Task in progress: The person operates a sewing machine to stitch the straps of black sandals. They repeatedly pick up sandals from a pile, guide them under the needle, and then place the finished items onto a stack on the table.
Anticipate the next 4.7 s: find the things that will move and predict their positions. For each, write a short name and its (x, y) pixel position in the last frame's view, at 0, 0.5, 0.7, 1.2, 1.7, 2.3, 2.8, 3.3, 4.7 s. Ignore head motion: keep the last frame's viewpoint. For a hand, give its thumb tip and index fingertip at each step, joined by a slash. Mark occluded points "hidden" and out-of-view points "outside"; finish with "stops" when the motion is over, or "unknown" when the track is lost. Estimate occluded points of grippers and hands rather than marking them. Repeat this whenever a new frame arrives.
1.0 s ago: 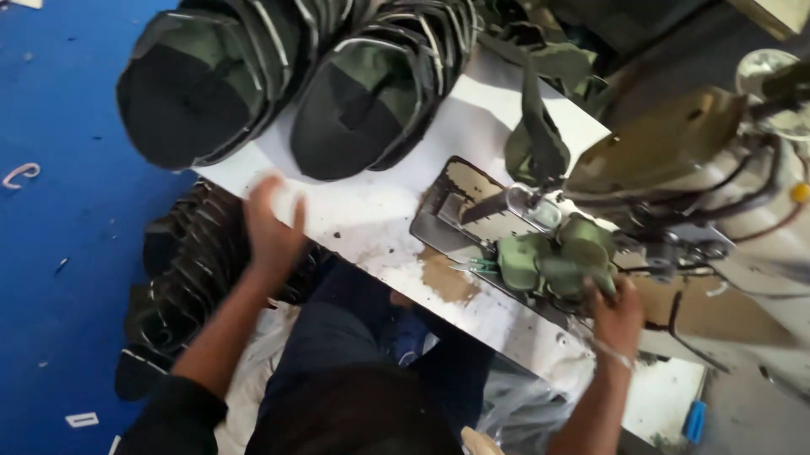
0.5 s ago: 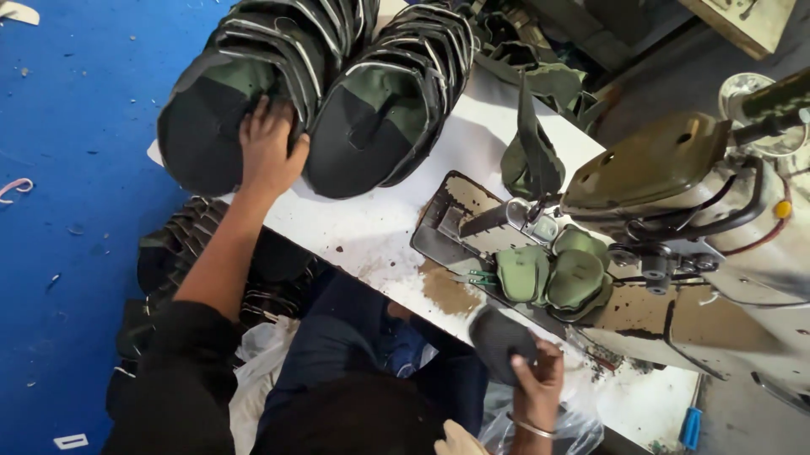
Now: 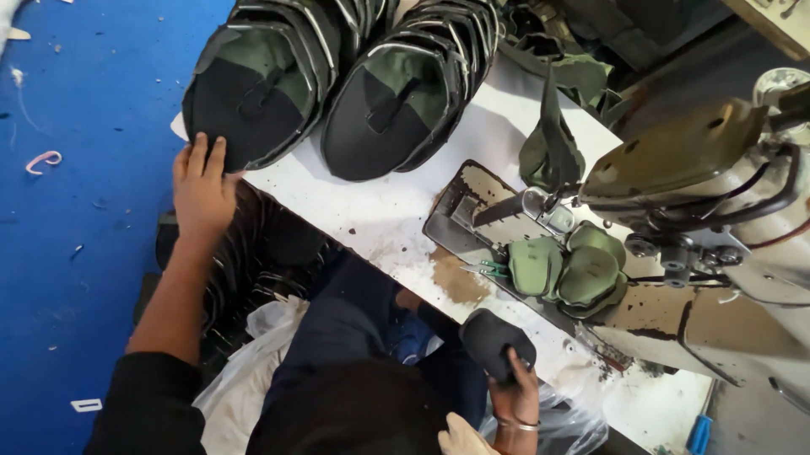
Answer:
black and green shoe upper with eyelets: (247, 99) (368, 225) (452, 286) (469, 295) (463, 306) (460, 311) (474, 314) (545, 266) (582, 194)
black padded shoe tongue: (496, 344) (515, 359) (521, 363) (519, 341) (471, 352) (462, 351) (469, 356) (527, 324) (555, 237)
left hand: (236, 174)/(218, 143) (288, 208)/(278, 198) (356, 244)/(362, 239) (386, 271)/(397, 260) (401, 290)/(419, 287) (403, 299)/(422, 303) (412, 300)/(423, 294) (467, 261)/(477, 255) (516, 240)/(515, 226)
right hand: (514, 355)/(514, 338) (542, 375)/(538, 354) (543, 374)/(539, 352) (529, 344)/(531, 333) (485, 360)/(478, 341) (477, 350)/(471, 332) (499, 352)/(486, 335) (572, 326)/(558, 304) (701, 362)/(733, 382)

